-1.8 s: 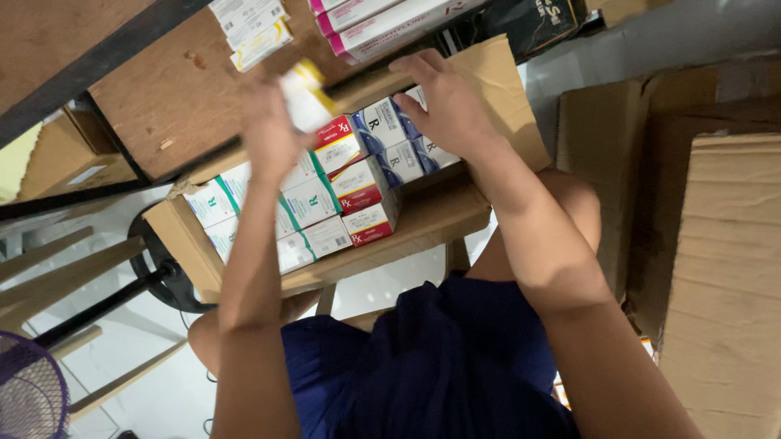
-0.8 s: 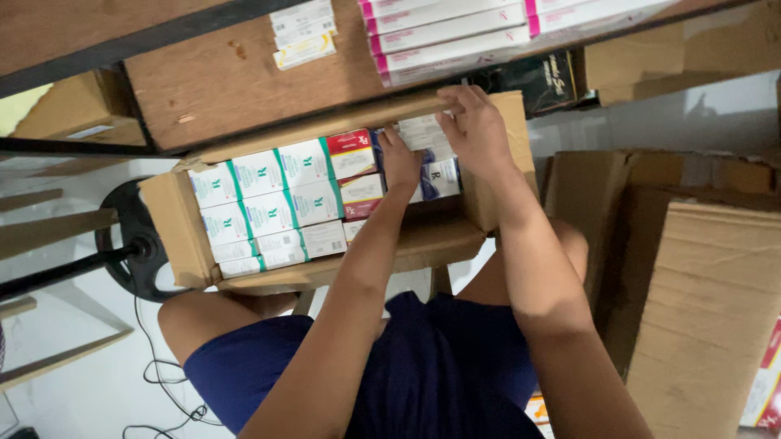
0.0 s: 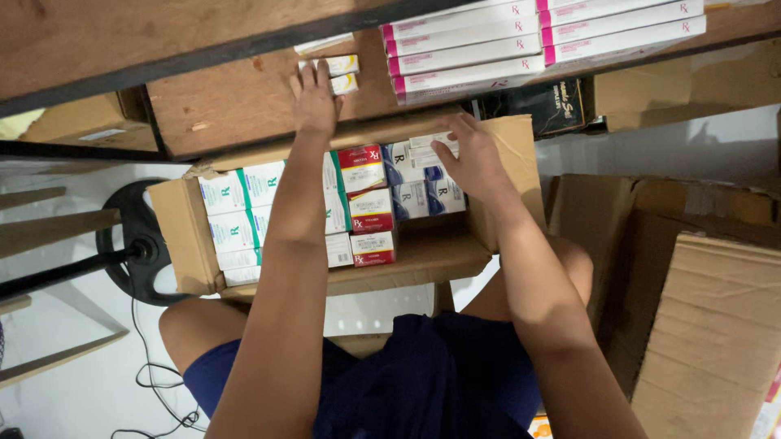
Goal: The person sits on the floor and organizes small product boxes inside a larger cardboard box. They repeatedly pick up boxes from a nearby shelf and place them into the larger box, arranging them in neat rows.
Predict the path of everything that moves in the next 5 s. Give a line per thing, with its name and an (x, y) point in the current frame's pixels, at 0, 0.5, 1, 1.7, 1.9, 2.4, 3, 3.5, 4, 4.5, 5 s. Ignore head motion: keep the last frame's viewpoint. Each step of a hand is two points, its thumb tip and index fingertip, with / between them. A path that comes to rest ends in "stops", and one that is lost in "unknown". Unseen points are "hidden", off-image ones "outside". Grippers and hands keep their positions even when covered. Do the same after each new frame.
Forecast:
first bunch of small white-and-yellow medicine boxes: (428, 150) (428, 150) (428, 150) (428, 150) (428, 150) (428, 150) (428, 150) (441, 155) (435, 210) (441, 201) (434, 201)
second bunch of small white-and-yellow medicine boxes: (337, 74) (370, 113) (402, 180) (431, 208) (421, 202) (411, 195) stops
left hand: (342, 101)/(321, 59) (368, 147)/(346, 108) (429, 197)/(397, 188) (430, 225)/(419, 205) (426, 212)/(413, 184) (415, 186)/(396, 187) (425, 192)/(405, 181) (432, 158)/(431, 135) (422, 214)/(426, 193) (420, 205)/(426, 184) (419, 199)/(418, 183)
right hand: (434, 143)/(438, 121) (430, 147)/(432, 122) (430, 171)/(440, 151) (451, 194)/(453, 185) (446, 184)/(441, 179) (444, 170)/(437, 182) (439, 176)/(433, 174) (444, 166)/(451, 147) (453, 171)/(460, 145) (448, 171)/(455, 146) (441, 215)/(454, 212)

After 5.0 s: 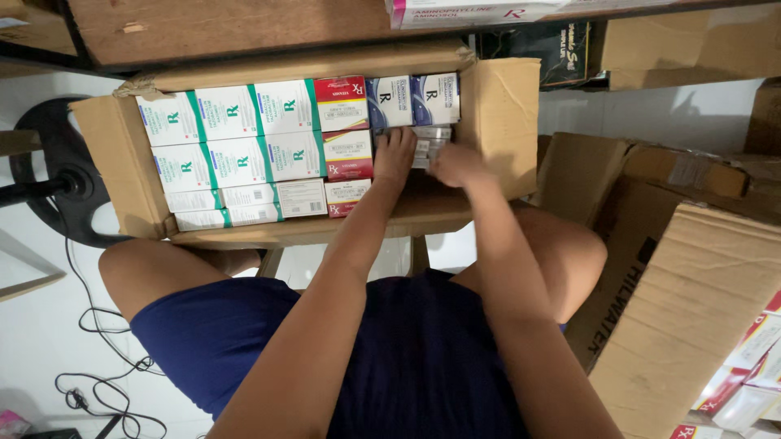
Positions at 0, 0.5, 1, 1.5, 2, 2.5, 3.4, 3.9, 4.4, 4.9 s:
first bunch of small white-and-yellow medicine boxes: (425, 152) (434, 151) (431, 150) (400, 154) (400, 154) (400, 154) (400, 154) hidden hidden hidden
third bunch of small white-and-yellow medicine boxes: outside outside outside outside hidden hidden (340, 19) (430, 171) (394, 170) (377, 163)
left hand: (406, 150)/(407, 131) (403, 141)/(400, 133) (401, 142)/(402, 140) (359, 39)/(350, 22) outside outside (341, 53)/(321, 7) (434, 159)/(431, 146) (397, 155)/(388, 140) (380, 150)/(366, 138)
right hand: (432, 168)/(444, 166) (395, 187)/(401, 184) (413, 184)/(422, 179) (422, 164)/(425, 169) (441, 125)/(447, 129) (451, 126)/(455, 102) (420, 120)/(426, 85) (440, 156)/(434, 144) (435, 160)/(436, 164) (420, 161)/(424, 152)

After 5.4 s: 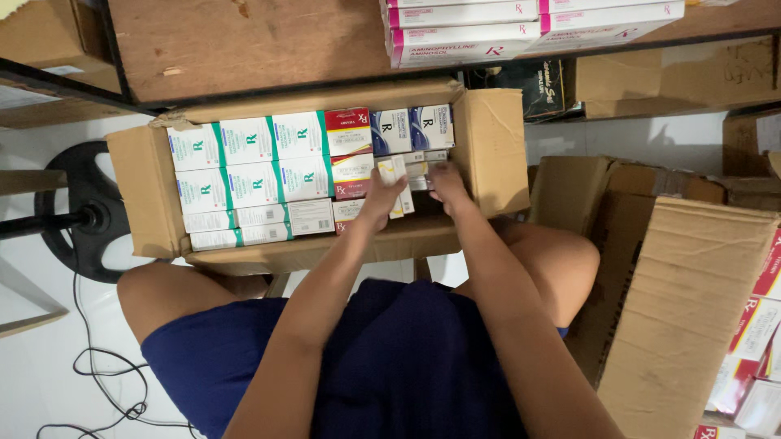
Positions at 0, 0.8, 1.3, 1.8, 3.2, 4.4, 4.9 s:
third bunch of small white-and-yellow medicine boxes: (400, 183) (415, 168) (415, 166) (409, 168) stops
bunch of small red boxes: hidden hidden hidden hidden hidden (394, 130) (456, 152)
left hand: (406, 176)/(392, 170) (400, 182)/(395, 157) (404, 176)/(395, 157) (416, 197)/(413, 191) outside (388, 163)/(394, 124) (381, 195)/(351, 148)
right hand: (429, 172)/(433, 166) (422, 179)/(433, 167) (420, 173)/(427, 170) (428, 169)/(428, 155) (467, 92)/(475, 60) (407, 123)/(404, 120) (469, 139)/(448, 138)

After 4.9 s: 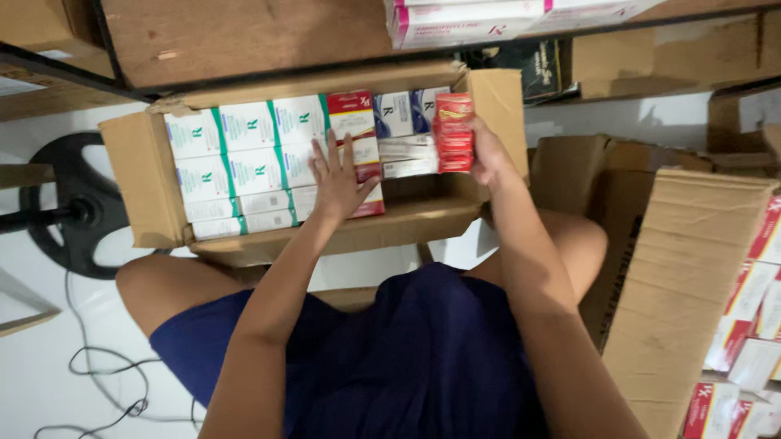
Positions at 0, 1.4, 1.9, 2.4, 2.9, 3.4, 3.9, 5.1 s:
bunch of small red boxes: (454, 132) (413, 117) (395, 114) outside outside outside stops
left hand: (379, 180)/(348, 134) (371, 166)/(342, 128) (362, 173)/(341, 134) (361, 173)/(342, 131) (362, 171)/(341, 131) (360, 170)/(343, 125) (431, 131)/(412, 74) (522, 55)/(528, 6)
right hand: (465, 119)/(443, 120) (424, 96)/(410, 102) (408, 91)/(394, 98) outside outside (488, 25)/outside (536, 53)/(536, 42) (559, 43)/(561, 37)

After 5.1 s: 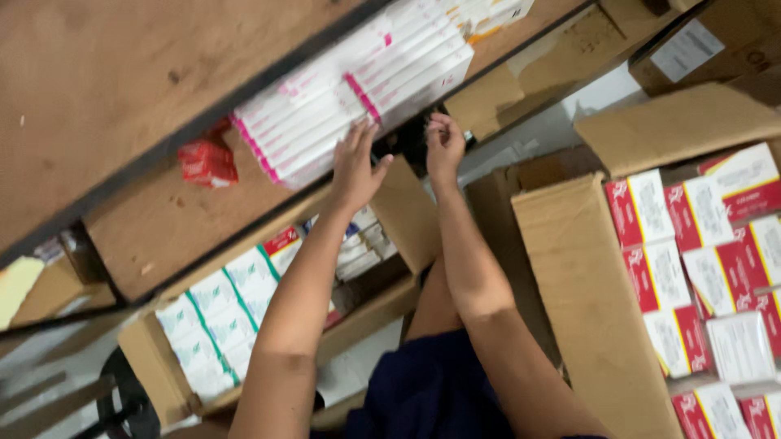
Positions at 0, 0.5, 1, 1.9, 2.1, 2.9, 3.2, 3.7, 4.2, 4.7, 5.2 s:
white-and-orange Rx medicine box: (500, 18) (500, 18) (503, 4) (493, 8) (464, 56) (336, 265) (326, 267) (297, 256) (255, 317) (240, 342) (329, 312)
white-and-orange Rx medicine box: (488, 5) (488, 5) hidden hidden hidden (512, 25) (516, 44) (570, 8) (360, 249) (319, 282) (361, 291)
left hand: (390, 158)/(374, 123) (387, 128)/(388, 89) (391, 128)/(386, 90) (392, 126)/(386, 91) (411, 114)/(390, 83) (338, 276)/(338, 266) (328, 281)/(326, 269) (320, 266)/(310, 252) (286, 293)/(284, 282) (319, 298)/(305, 274) (343, 314)/(315, 271)
right hand: (434, 123)/(435, 116) (482, 49)/(488, 21) (482, 41)/(478, 37) (512, 31)/(511, 31) unknown

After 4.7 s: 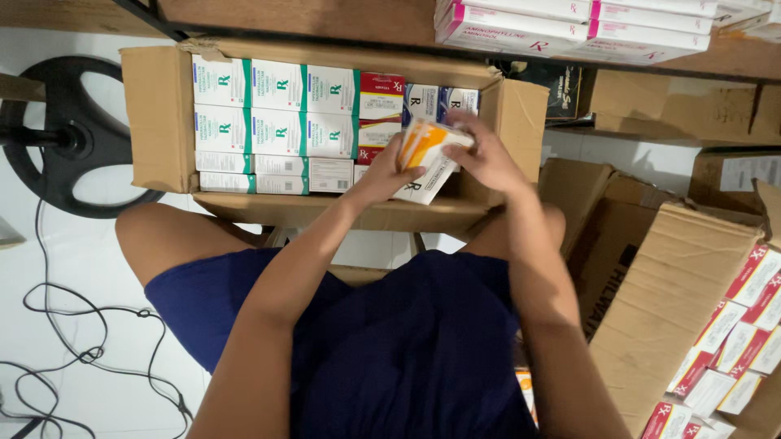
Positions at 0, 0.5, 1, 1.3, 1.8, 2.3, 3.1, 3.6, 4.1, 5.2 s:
white-and-orange Rx medicine box: (421, 166) (426, 192) (406, 191) (406, 190) (407, 187) hidden hidden hidden hidden hidden
white-and-orange Rx medicine box: (437, 154) (425, 185) (406, 186) (407, 185) (408, 182) hidden hidden hidden hidden hidden
left hand: (425, 169)/(412, 137) (411, 196)/(406, 141) (409, 201)/(407, 141) (411, 202)/(410, 141) (412, 199)/(412, 139) (551, 109)/(556, 74) (606, 98)/(611, 68) (592, 92)/(593, 65) (664, 70)/(666, 46) unknown
right hand: (445, 150)/(453, 117) (433, 201)/(426, 179) (416, 190)/(415, 188) (413, 183)/(416, 178) (415, 189)/(421, 185) (531, 146)/(515, 141) (635, 65)/(636, 59) (638, 41)/(642, 33) unknown

